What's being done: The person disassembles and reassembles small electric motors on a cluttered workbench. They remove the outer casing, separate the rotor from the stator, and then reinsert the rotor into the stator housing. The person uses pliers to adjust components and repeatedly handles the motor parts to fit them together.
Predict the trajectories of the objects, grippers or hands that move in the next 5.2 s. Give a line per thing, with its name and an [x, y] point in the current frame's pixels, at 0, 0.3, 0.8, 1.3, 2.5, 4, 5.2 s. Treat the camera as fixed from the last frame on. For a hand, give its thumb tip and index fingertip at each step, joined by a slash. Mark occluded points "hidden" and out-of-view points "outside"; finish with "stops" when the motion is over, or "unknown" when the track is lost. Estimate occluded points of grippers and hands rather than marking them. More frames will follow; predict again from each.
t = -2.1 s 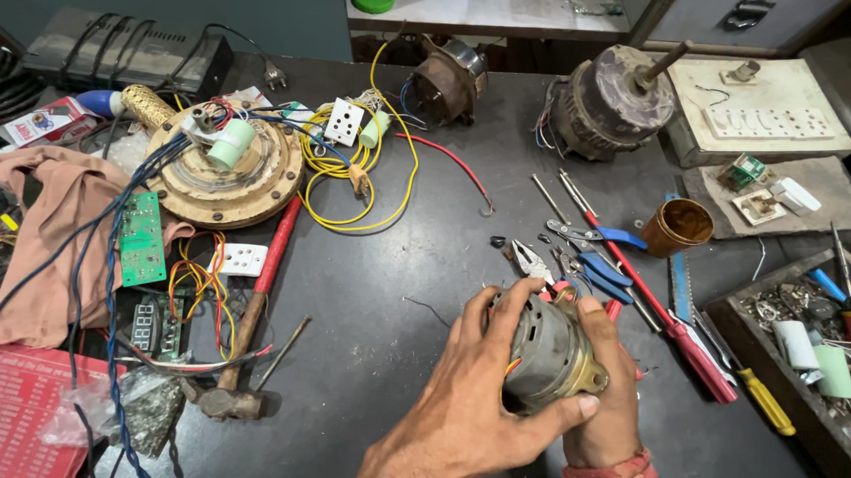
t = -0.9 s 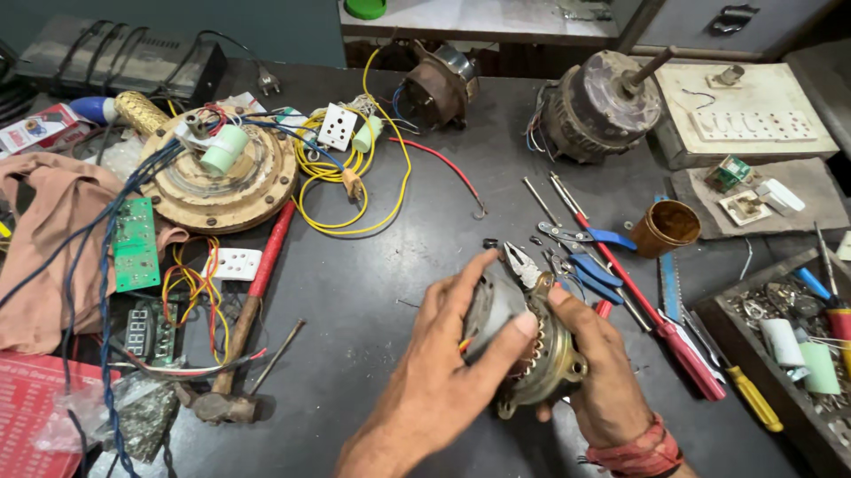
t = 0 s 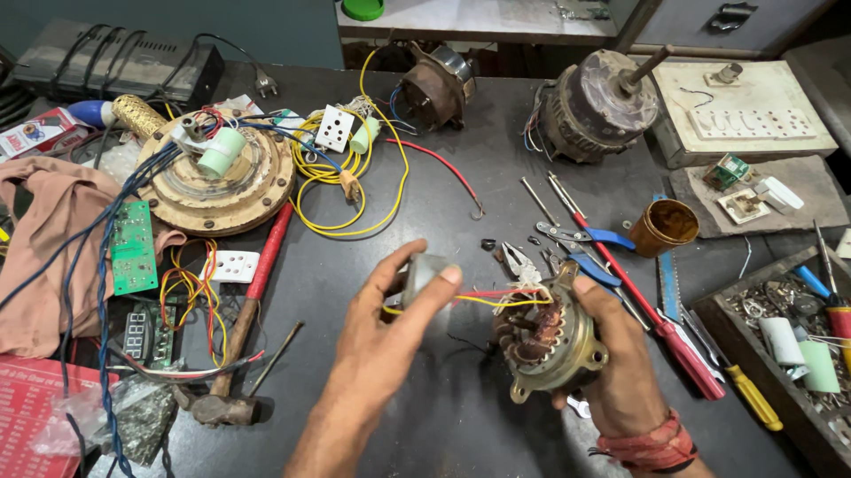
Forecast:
grey metal motor end cover: [428, 289] [354, 272] [351, 286] [406, 296] [408, 289] [404, 293] [441, 320]
motor body with copper stator, rotor and wires: [551, 337] [577, 323] [517, 336] [482, 336] [462, 341] stops
small red-handled screwdriver: [589, 321] [589, 321] [589, 321] [589, 321] [589, 321] [632, 345] [499, 347]
left hand: [447, 280]/[422, 247] [344, 232]/[344, 224] [286, 237]/[375, 208] [353, 240]/[437, 223] [360, 236]/[430, 225] [360, 240]/[427, 227] [413, 262]/[463, 265]
right hand: [592, 284]/[544, 301] [629, 276]/[580, 293] [552, 278]/[525, 295] [474, 316]/[494, 287] [544, 209]/[548, 196] [669, 340]/[646, 329] [492, 355]/[494, 333]

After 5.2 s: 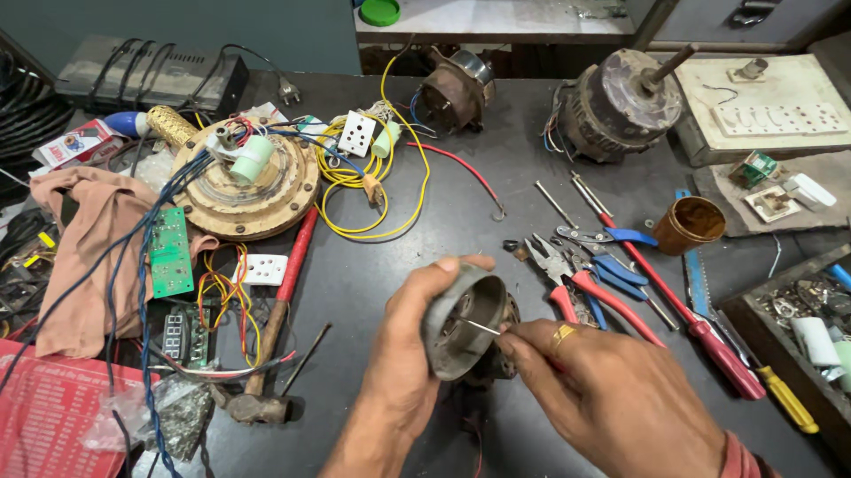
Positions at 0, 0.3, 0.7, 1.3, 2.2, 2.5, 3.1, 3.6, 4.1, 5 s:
grey metal motor end cover: [465, 323] [452, 327] [463, 332] [459, 336] [424, 309] [414, 306] [385, 291] [407, 297] [412, 301] [446, 326]
motor body with copper stator, rotor and wires: [497, 348] [497, 348] [497, 348] [497, 348] [497, 348] [497, 348] [480, 337] [517, 332] [514, 329] [563, 320]
small red-handled screwdriver: [535, 349] [532, 353] [510, 359] [523, 368] [599, 303] [587, 305] [604, 322] [604, 322] [604, 322] hidden
left hand: [437, 266]/[486, 268] [431, 268]/[484, 277] [440, 272]/[485, 283] [443, 275]/[487, 289] [390, 249]/[456, 258] [376, 248]/[446, 251] [342, 244]/[404, 240] [372, 248]/[422, 245] [374, 256]/[424, 241] [434, 286]/[426, 292]
right hand: [516, 358]/[517, 335] [507, 359]/[509, 343] [496, 363]/[513, 360] [500, 368]/[496, 348] [579, 301]/[594, 292] [555, 312]/[577, 284] [476, 385]/[494, 282] [588, 328]/[529, 297] [572, 335]/[536, 297] [636, 322]/[571, 287]

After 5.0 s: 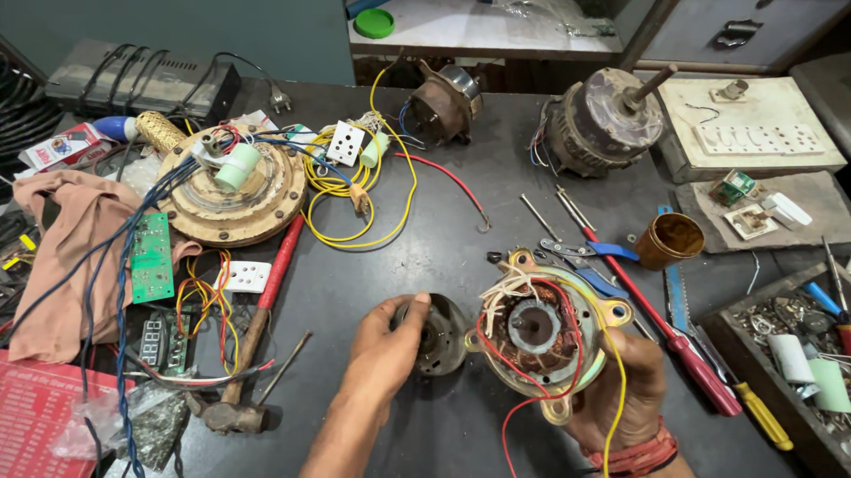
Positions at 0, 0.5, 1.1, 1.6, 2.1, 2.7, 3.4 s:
grey metal motor end cover: [433, 335] [417, 337] [417, 337] [417, 337] [417, 337] [417, 337] [419, 314]
motor body with copper stator, rotor and wires: [543, 332] [533, 330] [539, 329] [529, 329] [525, 330] [529, 325] [536, 320]
left hand: [422, 294]/[414, 300] [471, 305]/[466, 288] [471, 333]/[478, 302] [491, 337]/[487, 302] [483, 334]/[482, 319] [399, 348]/[371, 266] [429, 354]/[410, 258]
right hand: [619, 334]/[557, 298] [604, 333]/[537, 305] [616, 323]/[547, 292] [595, 333]/[533, 289] [589, 335]/[533, 293] [600, 329]/[537, 287] [585, 339]/[558, 268]

